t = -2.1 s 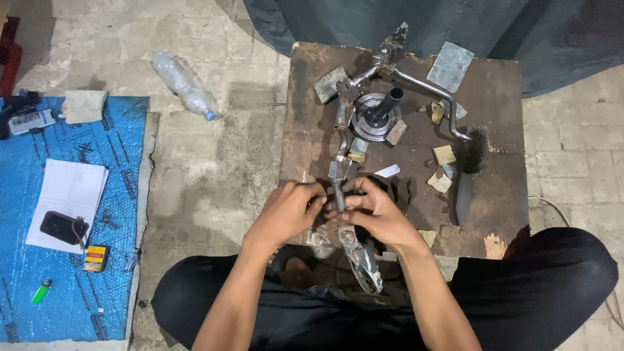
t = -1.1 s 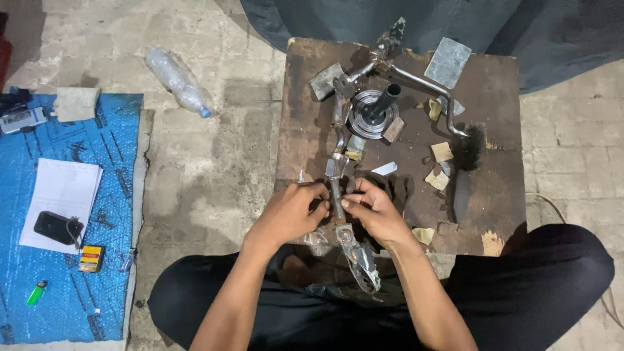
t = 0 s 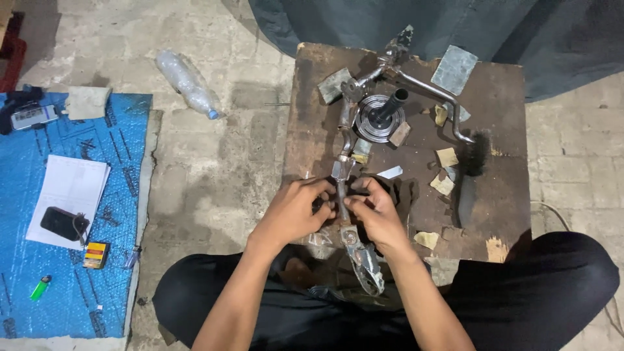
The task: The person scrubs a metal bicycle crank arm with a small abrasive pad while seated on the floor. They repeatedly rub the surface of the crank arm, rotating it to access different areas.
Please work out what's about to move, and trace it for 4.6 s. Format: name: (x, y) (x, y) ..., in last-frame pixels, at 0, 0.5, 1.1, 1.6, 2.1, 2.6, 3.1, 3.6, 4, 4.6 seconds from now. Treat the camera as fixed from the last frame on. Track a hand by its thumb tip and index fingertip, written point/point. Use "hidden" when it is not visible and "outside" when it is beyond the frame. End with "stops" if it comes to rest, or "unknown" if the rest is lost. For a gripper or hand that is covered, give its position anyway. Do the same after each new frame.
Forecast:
small abrasive pad: (345, 200) (341, 191) (345, 193) (345, 191) (345, 187) (343, 183) (344, 189) (344, 189) (342, 195) (347, 198)
left hand: (324, 204)/(331, 200) (322, 204)/(327, 200) (323, 203)/(325, 199) (321, 202)/(326, 192) (323, 192)/(326, 185) (322, 192)/(325, 182) (327, 199)/(338, 188) (330, 199)/(340, 192) (328, 203)/(338, 192) (324, 193)/(331, 175)
right hand: (346, 200)/(351, 188) (333, 193)/(339, 184) (345, 192)/(353, 191) (339, 188)/(350, 194) (335, 181)/(345, 189) (332, 177)/(340, 187) (335, 189)/(336, 183) (341, 190)/(341, 182) (345, 199)/(346, 186) (346, 199)/(348, 190)

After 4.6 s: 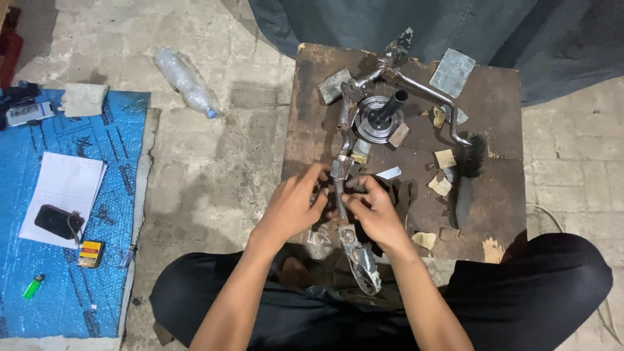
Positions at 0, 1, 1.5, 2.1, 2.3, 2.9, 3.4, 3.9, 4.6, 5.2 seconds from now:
small abrasive pad: (344, 197) (346, 204) (344, 197) (345, 203) (345, 211) (343, 202) (345, 215) (344, 217) (339, 191) (343, 210)
left hand: (322, 191)/(329, 173) (329, 174)/(335, 157) (333, 179)/(338, 162) (340, 161)/(334, 152) (340, 156)/(335, 158) (342, 157)/(335, 155) (342, 152)/(343, 170) (344, 144)/(335, 175) (351, 145)/(339, 163) (347, 146)/(339, 172)
right hand: (344, 198)/(346, 189) (348, 207)/(346, 204) (345, 201)/(344, 197) (341, 206)/(342, 202) (345, 215)/(346, 210) (343, 206)/(344, 202) (347, 219)/(347, 214) (345, 219)/(346, 218) (339, 193)/(346, 196) (343, 212)/(344, 210)

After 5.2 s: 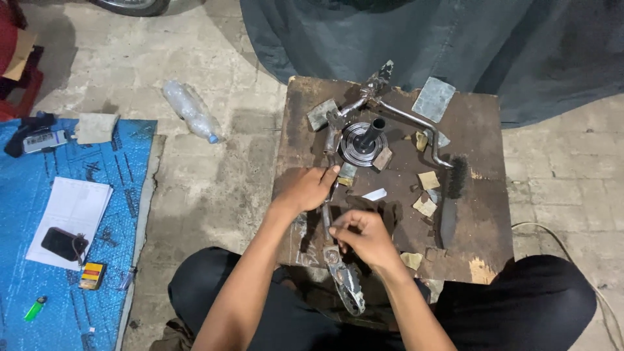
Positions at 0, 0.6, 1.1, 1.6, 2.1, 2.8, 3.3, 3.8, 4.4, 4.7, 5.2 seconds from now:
small abrasive pad: (331, 229) (331, 221) (327, 215) (328, 218) (330, 221) (328, 222) (328, 222) (328, 226) (333, 233) (334, 234) (329, 225)
metal crank arm with pedals: (331, 168) (332, 168) (331, 171) (331, 177) stops
left hand: (335, 168)/(330, 192) (337, 166)/(332, 187) (333, 169)/(326, 175) (325, 186)/(316, 208) (325, 188)/(315, 209) (325, 187)/(314, 208) (326, 189)/(314, 208) (326, 192)/(310, 210) (326, 194)/(311, 210) (326, 192)/(310, 210) (327, 187)/(314, 208)
right hand: (332, 232)/(334, 229) (332, 225)/(332, 223) (329, 218)/(329, 217) (330, 220)/(330, 218) (331, 225)/(331, 223) (329, 227)/(330, 223) (331, 225)/(332, 226) (330, 231)/(331, 230) (333, 237)/(338, 243) (335, 238)/(339, 245) (331, 228)/(336, 233)

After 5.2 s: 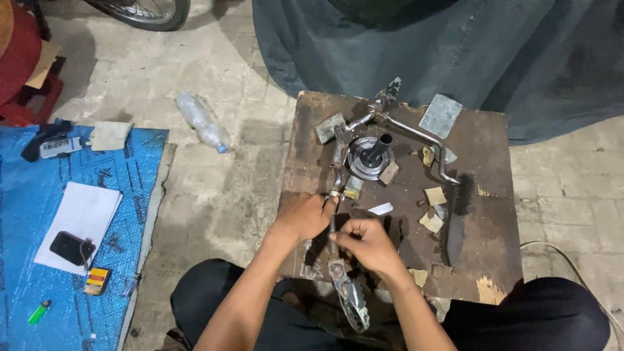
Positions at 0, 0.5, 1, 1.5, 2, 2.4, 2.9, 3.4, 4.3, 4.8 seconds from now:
small abrasive pad: (332, 235) (332, 232) (334, 233) (336, 228) (335, 229) (334, 222) (336, 222) (345, 228) (335, 226) (336, 229)
right hand: (335, 238)/(340, 243) (334, 235)/(339, 241) (335, 236)/(339, 243) (337, 230)/(342, 239) (335, 231)/(340, 239) (336, 224)/(339, 233) (337, 224)/(340, 233) (347, 228)/(347, 239) (336, 229)/(339, 238) (337, 231)/(341, 239)

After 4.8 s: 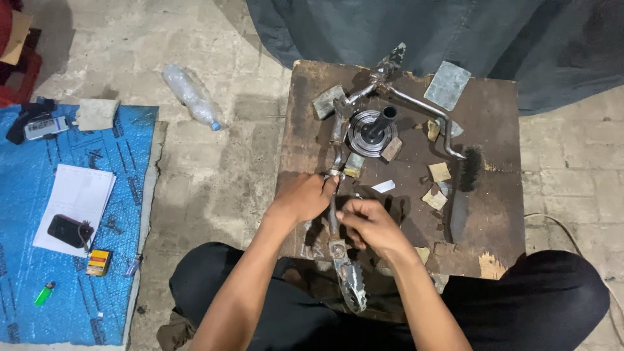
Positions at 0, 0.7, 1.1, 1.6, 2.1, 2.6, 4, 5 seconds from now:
right hand: (340, 216)/(345, 224) (343, 220)/(345, 211) (345, 225)/(341, 217) (348, 224)/(339, 224) (344, 221)/(338, 225) (342, 216)/(338, 218) (344, 206)/(335, 208) (341, 215)/(335, 217)

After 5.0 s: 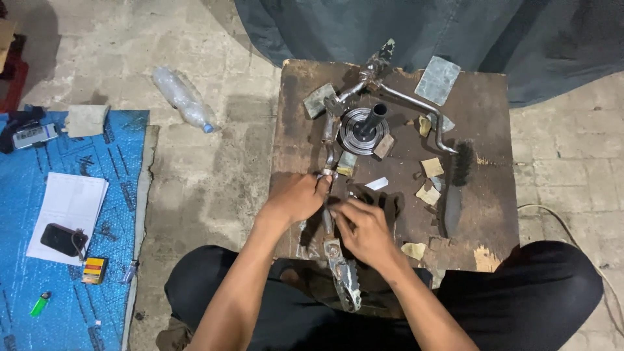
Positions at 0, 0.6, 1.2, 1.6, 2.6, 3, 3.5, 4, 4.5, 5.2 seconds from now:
small abrasive pad: (331, 210) (338, 229) (334, 209) (336, 213) (334, 207) (335, 207) (333, 208) (335, 219) (336, 217) (332, 211)
right hand: (337, 214)/(330, 216) (343, 231)/(333, 234) (341, 211)/(331, 212) (341, 216)/(334, 217) (340, 211)/(333, 211) (341, 208)/(333, 210) (337, 214)/(329, 217) (343, 221)/(335, 224) (344, 218)/(333, 222) (339, 212)/(330, 217)

